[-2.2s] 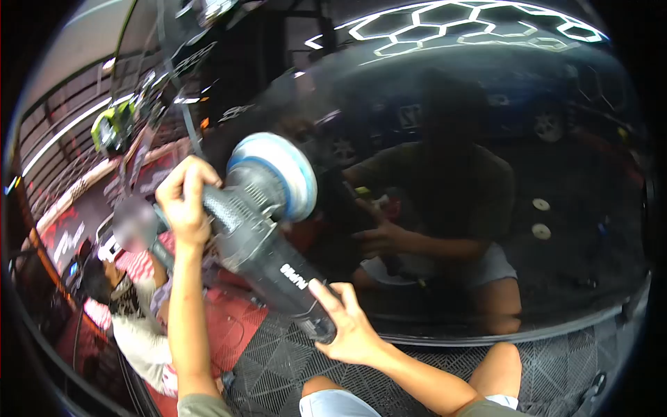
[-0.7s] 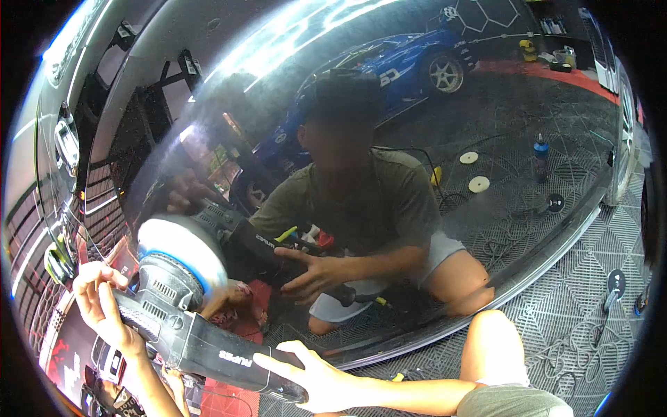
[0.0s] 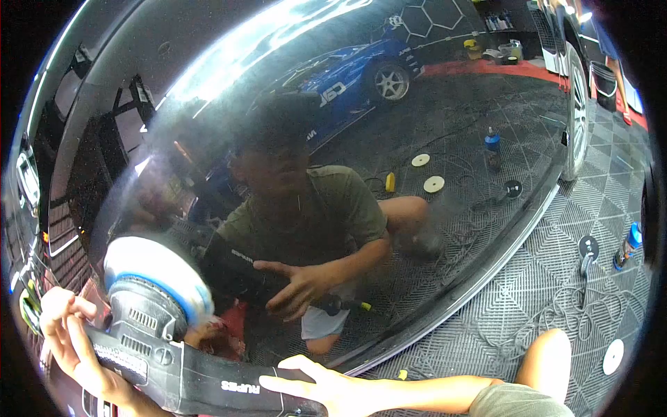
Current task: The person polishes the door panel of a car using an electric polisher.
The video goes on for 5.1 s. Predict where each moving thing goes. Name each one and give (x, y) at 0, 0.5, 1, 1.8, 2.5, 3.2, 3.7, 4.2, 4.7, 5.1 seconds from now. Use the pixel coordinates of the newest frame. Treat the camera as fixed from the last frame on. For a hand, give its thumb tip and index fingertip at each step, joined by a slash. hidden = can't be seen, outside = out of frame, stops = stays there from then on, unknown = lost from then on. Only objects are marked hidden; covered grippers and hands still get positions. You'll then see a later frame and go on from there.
black electric polisher with blue and white pad: (172, 365) (186, 371) (200, 369) (260, 376) (322, 367) (412, 335) (441, 295) (486, 272) (537, 243) (566, 217)
left hand: (71, 313)/(67, 297) (65, 321)/(65, 298) (59, 322)/(55, 289) (66, 354)/(50, 301) (36, 296)/(35, 222) unknown
right hand: (310, 415)/(261, 375) (323, 412)/(280, 374) (347, 406)/(294, 373) (392, 408)/(351, 367) (426, 401)/(402, 347) (453, 380)/(449, 317) (460, 362)/(461, 295) (473, 354)/(485, 283) (494, 343)/(508, 261) (513, 319)/(523, 228)

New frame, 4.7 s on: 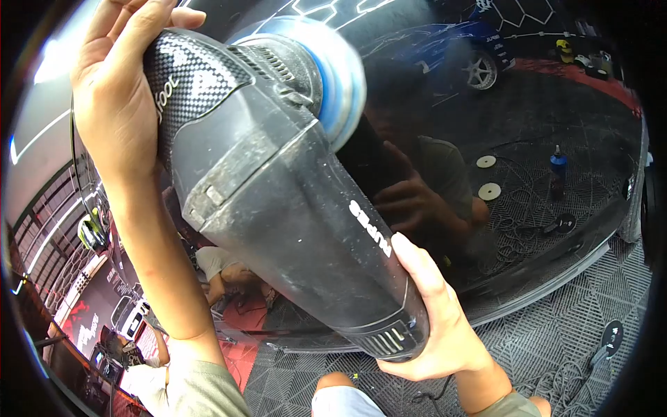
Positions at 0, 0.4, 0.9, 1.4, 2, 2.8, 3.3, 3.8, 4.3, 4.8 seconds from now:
black electric polisher with blue and white pad: (276, 167) (322, 139) (438, 117) (516, 160) (466, 229) (254, 258) (247, 267) (232, 265) (225, 258) (262, 279)
right hand: (378, 352)/(391, 241) (413, 339)/(442, 213) (461, 331)/(517, 185) (493, 333)/(547, 220) (453, 353)/(507, 263) (359, 370)/(352, 294) (345, 367)/(330, 302) (324, 363)/(302, 300) (311, 358)/(291, 300) (334, 355)/(340, 295)

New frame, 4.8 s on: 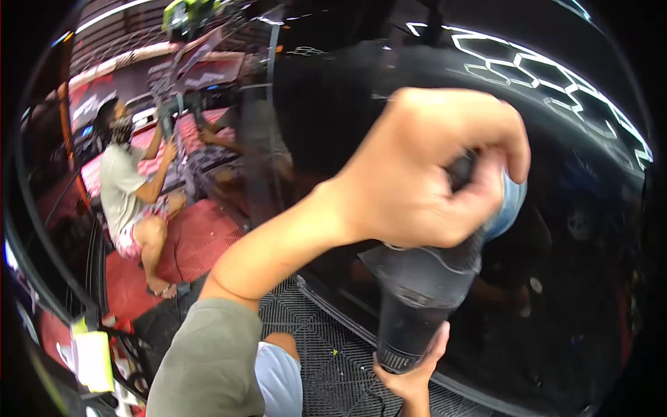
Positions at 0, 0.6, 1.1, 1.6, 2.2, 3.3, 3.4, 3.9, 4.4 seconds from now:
black electric polisher with blue and white pad: (427, 266) (338, 191) (287, 133) (249, 131) (234, 135) (237, 209) (239, 216) (237, 220) (233, 212)
left hand: (488, 159)/(502, 167) (311, 89)/(336, 89) (259, 54)/(276, 55) (231, 70)/(242, 69) (212, 84)/(222, 82) (207, 163)/(214, 164) (210, 170)/(217, 171) (207, 169)/(214, 171) (204, 154)/(210, 157)
right hand: (375, 358)/(444, 317) (323, 313)/(371, 267) (287, 269)/(318, 209) (262, 243)/(279, 185) (248, 230)/(256, 173) (258, 289)/(282, 258) (261, 295)/(286, 265) (259, 301)/(285, 273) (256, 302)/(286, 271)

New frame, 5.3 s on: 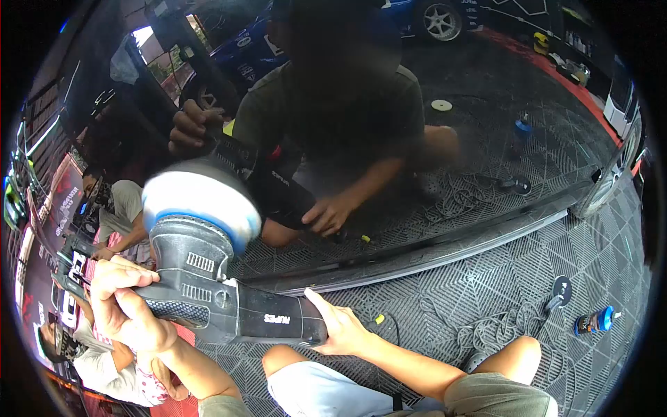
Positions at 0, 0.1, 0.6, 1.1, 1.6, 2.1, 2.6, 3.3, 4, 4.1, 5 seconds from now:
black electric polisher with blue and white pad: (214, 297) (213, 297) (230, 292) (260, 276) (357, 251) (445, 229) (480, 117) (520, 174) (490, 193) (477, 191) (323, 256)
left hand: (122, 281)/(132, 273) (121, 282)/(131, 274) (125, 278)/(139, 265) (154, 251)/(175, 251) (423, 227)/(412, 227) (542, 173)/(562, 175) (577, 172)/(596, 176) (599, 207)/(600, 208) (575, 243)/(569, 231) (572, 248)/(570, 227) (272, 329)/(233, 284)
right hand: (306, 340)/(311, 284) (309, 339)/(311, 285) (320, 346)/(323, 292) (328, 335)/(335, 282) (379, 322)/(399, 266) (412, 325)/(434, 255) (444, 313)/(470, 249) (467, 297)/(476, 275) (449, 307)/(463, 274) (450, 307)/(464, 275) (402, 320)/(412, 265)

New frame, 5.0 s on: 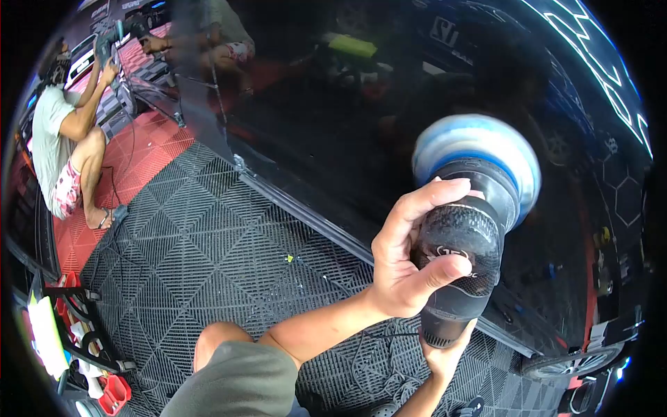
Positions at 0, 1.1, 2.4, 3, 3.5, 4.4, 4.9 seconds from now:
black electric polisher with blue and white pad: (467, 235) (289, 142) (190, 110) (200, 141) (224, 157) (291, 208) (344, 234)
left hand: (472, 278)/(463, 183) (204, 116)/(219, 90) (143, 111)/(172, 90) (154, 143)/(179, 120) (170, 154)/(189, 131) (215, 185)/(232, 160) (277, 218)/(280, 180)
right hand: (420, 338)/(468, 299) (371, 285)/(399, 216) (299, 197)/(254, 103) (297, 206)/(250, 132) (316, 223)/(277, 170) (394, 300)/(373, 240) (420, 331)/(422, 277)

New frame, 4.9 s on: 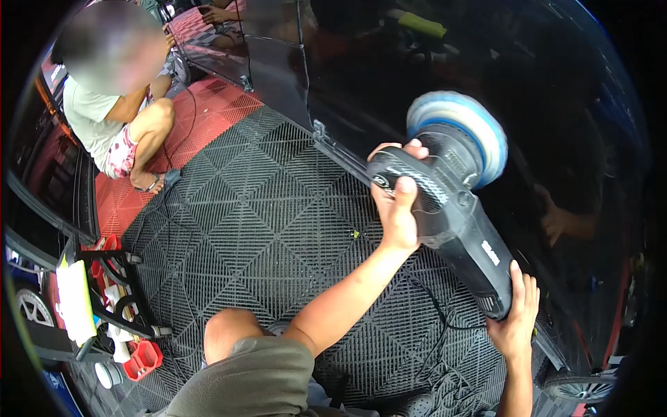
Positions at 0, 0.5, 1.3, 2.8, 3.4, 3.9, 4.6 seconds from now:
black electric polisher with blue and white pad: (453, 206) (484, 232) (534, 290) (571, 294) (555, 272) (522, 237) (467, 190)
left hand: (406, 179)/(396, 142) (464, 221)/(451, 181) (549, 310)/(538, 249) (582, 326)/(583, 276) (570, 301)/(562, 245) (535, 238)/(513, 177) (461, 173)/(443, 104)
right hand: (494, 317)/(512, 260) (506, 331)/(531, 289) (527, 350)/(555, 321) (540, 364)/(574, 333) (534, 352)/(571, 316) (515, 331)/(555, 288) (462, 302)/(509, 254)

